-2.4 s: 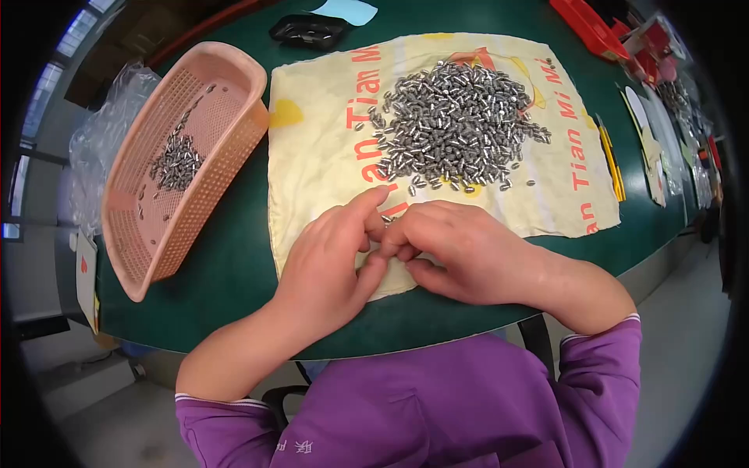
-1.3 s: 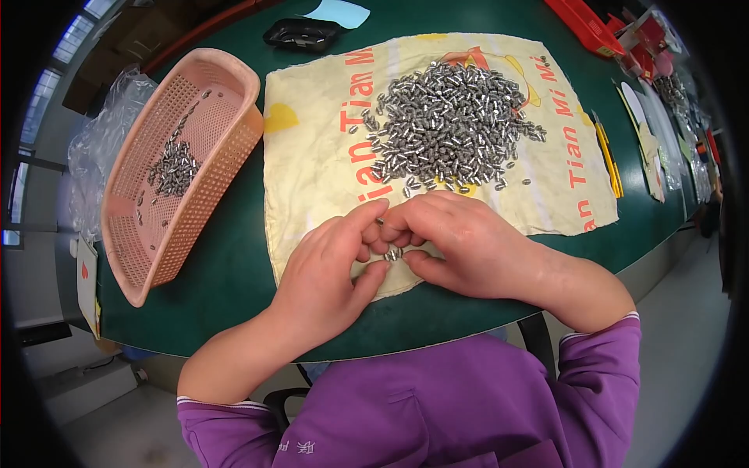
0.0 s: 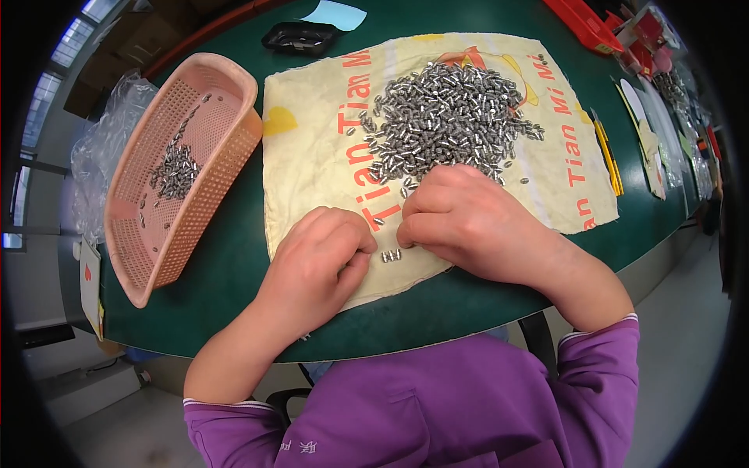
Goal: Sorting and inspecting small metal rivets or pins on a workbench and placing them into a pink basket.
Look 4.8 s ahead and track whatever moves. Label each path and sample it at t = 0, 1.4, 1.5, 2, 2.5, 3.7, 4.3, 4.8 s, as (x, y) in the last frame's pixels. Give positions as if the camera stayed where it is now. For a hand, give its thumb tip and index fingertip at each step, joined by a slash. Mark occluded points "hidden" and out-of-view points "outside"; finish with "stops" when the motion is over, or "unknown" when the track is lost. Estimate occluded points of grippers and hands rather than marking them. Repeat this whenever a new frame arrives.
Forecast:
small group of silver metal pins: (392, 254) (390, 255) (388, 255) (379, 259) (377, 258) (392, 254) (399, 252) (403, 251)
left hand: (360, 255)/(364, 246) (348, 262)/(349, 251) (346, 266)/(346, 254) unknown
right hand: (424, 242)/(414, 238) (433, 245)/(422, 248) (432, 246)/(421, 249) (429, 247)/(410, 251) (429, 252)/(414, 248) (434, 244)/(431, 243) (437, 242)/(432, 239) (441, 239)/(434, 238)

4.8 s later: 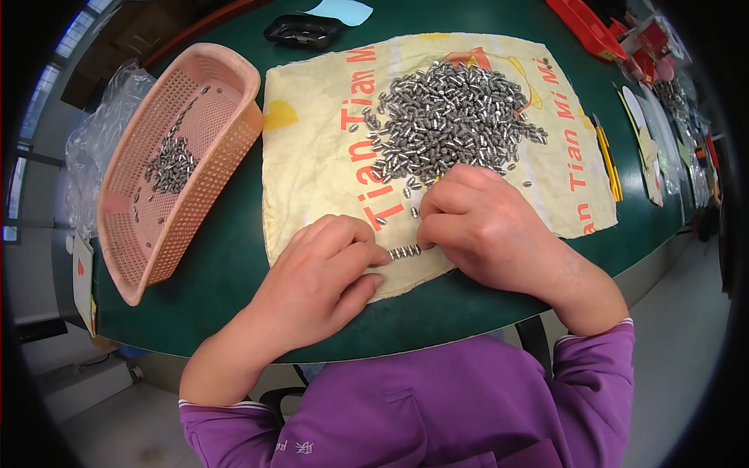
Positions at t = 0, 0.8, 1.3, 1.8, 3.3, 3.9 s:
small group of silver metal pins: (404, 252) (393, 255) (392, 254) (391, 254) (394, 262) (392, 262)
left hand: (367, 281)/(380, 262) (362, 274)/(378, 212) (377, 274)/(389, 197) (377, 264)/(383, 192) (380, 278)/(392, 194) (373, 275)/(381, 190)
right hand: (442, 240)/(435, 239) (436, 247)/(425, 247) (420, 259)/(420, 244) (413, 257)/(413, 242) (413, 266)/(410, 253) (416, 268)/(409, 252)

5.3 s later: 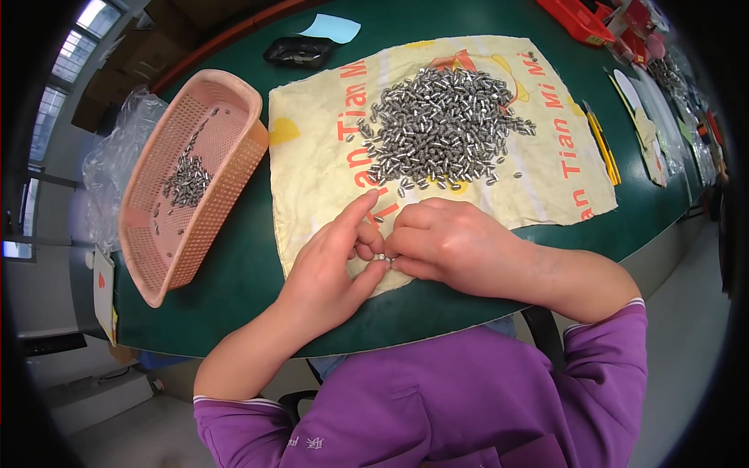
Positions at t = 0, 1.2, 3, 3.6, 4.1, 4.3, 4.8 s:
small group of silver metal pins: hidden hidden (382, 223) (389, 237) (398, 241) stops
left hand: (379, 268)/(378, 190) (145, 168)/(151, 150) (376, 242)/(374, 186) (381, 247)/(381, 231) (381, 251)/(384, 239) stops
right hand: (402, 268)/(397, 252) (410, 180)/(399, 165) (411, 222)/(395, 204) (420, 239)/(414, 223) (419, 242)/(410, 230) (420, 242)/(412, 231) (419, 248)/(413, 235)

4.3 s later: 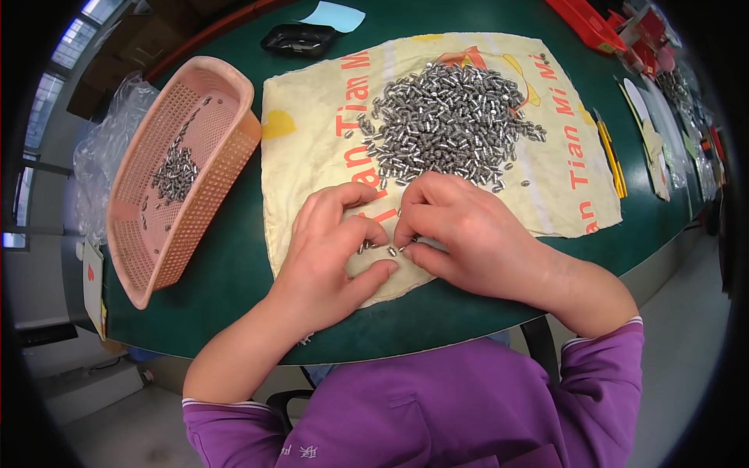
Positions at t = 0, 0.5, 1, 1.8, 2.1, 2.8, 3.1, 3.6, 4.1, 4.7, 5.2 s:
left hand: (380, 260)/(378, 241) (377, 261)/(379, 243) (375, 256)/(376, 240) (366, 263)/(374, 237) (366, 264)/(376, 244) (370, 269)/(374, 248) (371, 269)/(374, 249) (350, 263)/(354, 238) (362, 264)/(360, 247) (360, 260)/(354, 228) (358, 248)/(363, 227)
right hand: (419, 248)/(411, 238) (418, 256)/(412, 241) (420, 255)/(412, 242) (431, 235)/(424, 232) (418, 244)/(416, 240) (413, 245)/(411, 237) (414, 244)/(412, 238) (436, 231)/(431, 223) (421, 251)/(414, 241) (426, 214)/(414, 201) (431, 241)/(433, 228)

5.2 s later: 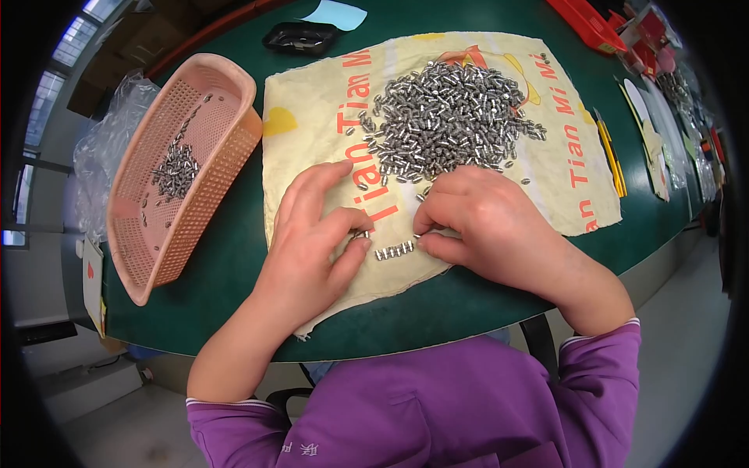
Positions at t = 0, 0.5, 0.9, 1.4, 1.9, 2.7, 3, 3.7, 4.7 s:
left hand: (359, 245)/(364, 224) (353, 258)/(355, 243) (358, 270)/(364, 249) (350, 265)/(351, 242) (339, 262)/(349, 245) (358, 268)/(353, 248) (348, 272)/(349, 248) (345, 271)/(339, 250) (342, 282)/(327, 257)
right hand: (432, 239)/(434, 226) (428, 255)/(436, 234) (426, 256)/(434, 232) (433, 254)/(432, 228) (432, 257)/(432, 229) stops

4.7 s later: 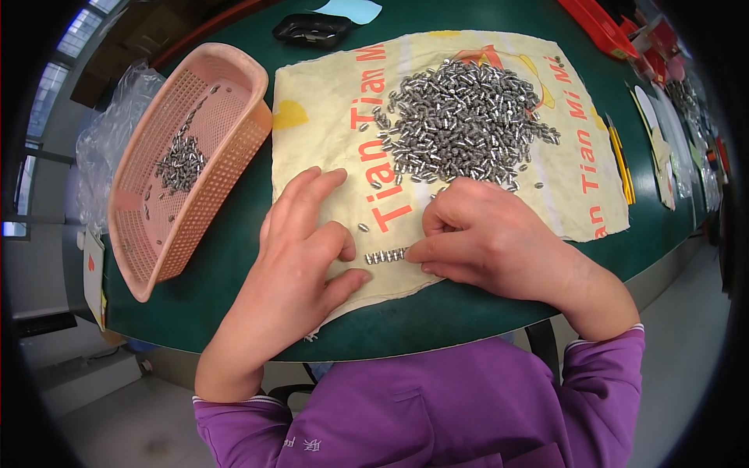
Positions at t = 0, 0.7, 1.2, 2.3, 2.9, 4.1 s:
small group of silver metal pins: (394, 254) (380, 257) (387, 255) (399, 252) (408, 250) (407, 259)
left hand: (350, 281)/(336, 256) (354, 282)/(344, 249) (366, 278)/(358, 242) (374, 283)/(370, 261) (382, 287)/(391, 258) (398, 266)/(400, 252)
right hand: (435, 269)/(425, 257) (423, 279)/(398, 261) (454, 249)/(462, 244) (446, 220)/(441, 208) (445, 239)/(442, 226) (429, 268)/(432, 248)

